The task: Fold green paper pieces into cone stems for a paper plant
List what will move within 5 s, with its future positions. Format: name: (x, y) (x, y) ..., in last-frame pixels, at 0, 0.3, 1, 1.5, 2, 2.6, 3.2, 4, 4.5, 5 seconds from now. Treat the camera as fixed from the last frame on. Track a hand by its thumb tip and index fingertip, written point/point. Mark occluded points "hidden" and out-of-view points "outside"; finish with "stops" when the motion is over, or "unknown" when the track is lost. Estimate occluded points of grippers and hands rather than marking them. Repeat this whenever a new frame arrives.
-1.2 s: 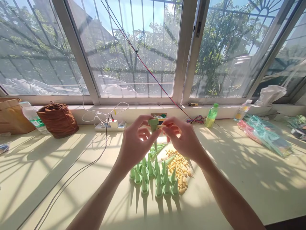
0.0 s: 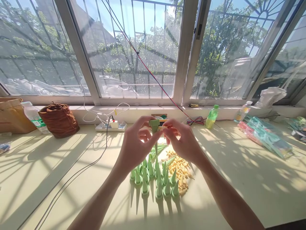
green paper cone: (155, 129) (156, 129) (157, 132) (151, 129) (150, 130) (153, 129) (154, 129) (153, 129) (150, 137) (152, 130)
left hand: (163, 134)/(158, 122) (163, 135)/(159, 123) (164, 136)/(161, 123) (161, 133)/(156, 120) (162, 132)/(157, 121) (161, 132)/(160, 121) (161, 132)/(160, 121) (164, 133)/(160, 122) (158, 125)/(155, 129) (155, 121)/(154, 129)
right hand: (163, 128)/(164, 132) (164, 128)/(164, 135) (166, 124)/(172, 139) (162, 129)/(162, 127) (163, 127)/(164, 130) (163, 127)/(165, 132) (164, 127)/(165, 133) (164, 125)/(168, 137) (165, 124)/(168, 135) (159, 135)/(159, 130)

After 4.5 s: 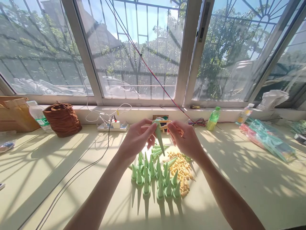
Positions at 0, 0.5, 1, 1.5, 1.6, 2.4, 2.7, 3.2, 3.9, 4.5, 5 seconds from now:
green paper cone: hidden hidden (176, 129) (190, 128) (190, 129) (186, 136) stops
left hand: (161, 125)/(158, 129) (158, 122)/(157, 129) (164, 131)/(157, 143) (170, 135)/(164, 143) (170, 136)/(166, 143) (170, 136)/(166, 142) (170, 136)/(166, 142) (170, 137)/(166, 142) (168, 135)/(164, 140) stops
right hand: (168, 125)/(171, 136) (162, 135)/(162, 130) (174, 124)/(174, 126) (188, 122)/(189, 124) (187, 124)/(188, 125) (185, 129)/(188, 131) (186, 131)/(188, 132) (186, 130)/(187, 132) (164, 146)/(162, 146) (162, 154)/(158, 153) (162, 154)/(157, 151)

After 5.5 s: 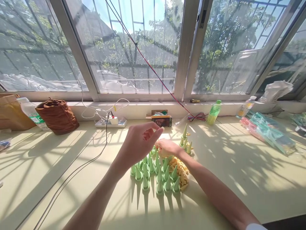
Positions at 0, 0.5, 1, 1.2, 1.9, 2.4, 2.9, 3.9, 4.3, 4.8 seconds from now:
green paper cone: (154, 151) (154, 146) (158, 125) (159, 126) (157, 131) (158, 133) stops
left hand: (165, 130)/(161, 136) (160, 128)/(157, 133) (159, 124)/(155, 122) (159, 123)/(155, 121) (157, 118)/(152, 126) (159, 119)/(156, 127) (158, 120)/(157, 127) (157, 120)/(155, 126) (156, 120)/(154, 128) (157, 121)/(160, 127)
right hand: (161, 150)/(158, 150) (158, 145)/(157, 144) (159, 131)/(164, 132) (158, 132)/(163, 132) (164, 125)/(167, 131) (169, 144)/(167, 142) (166, 151)/(165, 147) (167, 129)/(167, 131) (167, 128)/(165, 132) (169, 127)/(173, 138)

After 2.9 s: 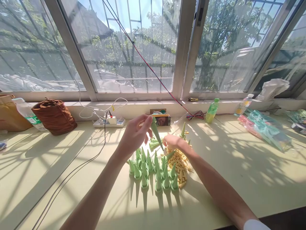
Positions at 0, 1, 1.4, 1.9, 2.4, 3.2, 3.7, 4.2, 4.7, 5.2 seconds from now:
green paper cone: (156, 131) (154, 131) (155, 130) (156, 132) (157, 134) (157, 134) (154, 136) (154, 134) (153, 133) (145, 133)
small yellow stick piece: hidden (162, 126) (161, 126) (161, 126) (160, 128) (164, 127) (162, 127) (163, 127) (162, 126) (155, 126)
left hand: (156, 118)/(154, 126) (155, 118)/(153, 125) (153, 119)/(151, 127) (154, 119)/(157, 125) (157, 120)/(155, 128) (158, 120)/(158, 127) (156, 119)/(157, 126) (155, 120)/(157, 124) (155, 119)/(157, 124) (147, 114)/(152, 123)
right hand: (164, 149)/(164, 146) (165, 128)/(164, 129) (164, 127)/(163, 131) (166, 126)/(170, 136) (165, 127)/(170, 138) (169, 126)/(175, 136) (167, 126)/(175, 137) (167, 127)/(175, 137) (166, 127)/(174, 138) (161, 127)/(167, 139)

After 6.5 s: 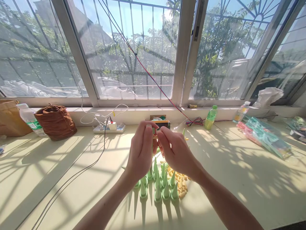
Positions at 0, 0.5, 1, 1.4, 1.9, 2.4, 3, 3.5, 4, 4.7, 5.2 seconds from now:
green paper cone: (153, 137) (155, 135) (153, 135) (151, 135) (157, 130) (149, 142) (153, 144) (155, 143) (156, 142) (153, 131) (157, 126)
small yellow stick piece: (156, 136) (157, 139) (159, 138) (160, 138) (167, 130) hidden hidden (161, 140) hidden hidden (165, 131)
left hand: (151, 126)/(158, 132) (156, 132)/(163, 133) (156, 134)/(162, 136) (157, 133)/(161, 130) (143, 120)/(156, 129) (154, 126)/(158, 135) (157, 130)/(160, 133) (155, 130)/(159, 132) (158, 133)/(159, 132) (160, 138)/(161, 128) (148, 124)/(146, 119)
right hand: (159, 134)/(164, 147) (158, 132)/(161, 151) (158, 133)/(163, 155) (159, 132)/(164, 153) (170, 127)/(176, 140) (162, 137)/(166, 147) (163, 136)/(167, 149) (162, 134)/(169, 149) (162, 133)/(166, 149) (162, 132)/(167, 148) (166, 127)/(172, 141)

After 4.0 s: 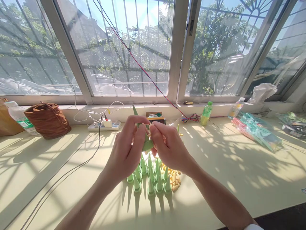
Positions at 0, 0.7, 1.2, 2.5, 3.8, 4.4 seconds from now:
green paper cone: (144, 137) (141, 127) (145, 121) (145, 139) (149, 132) (151, 133)
left hand: (146, 128)/(148, 127) (148, 133)/(150, 123) (136, 119)/(134, 114) (147, 122)/(146, 130) (153, 138)/(150, 139) (153, 141)/(152, 144)
right hand: (150, 129)/(154, 144) (151, 127)/(155, 143) (155, 122)/(161, 136) (151, 126)/(162, 138) (153, 122)/(163, 139) (154, 122)/(163, 140)

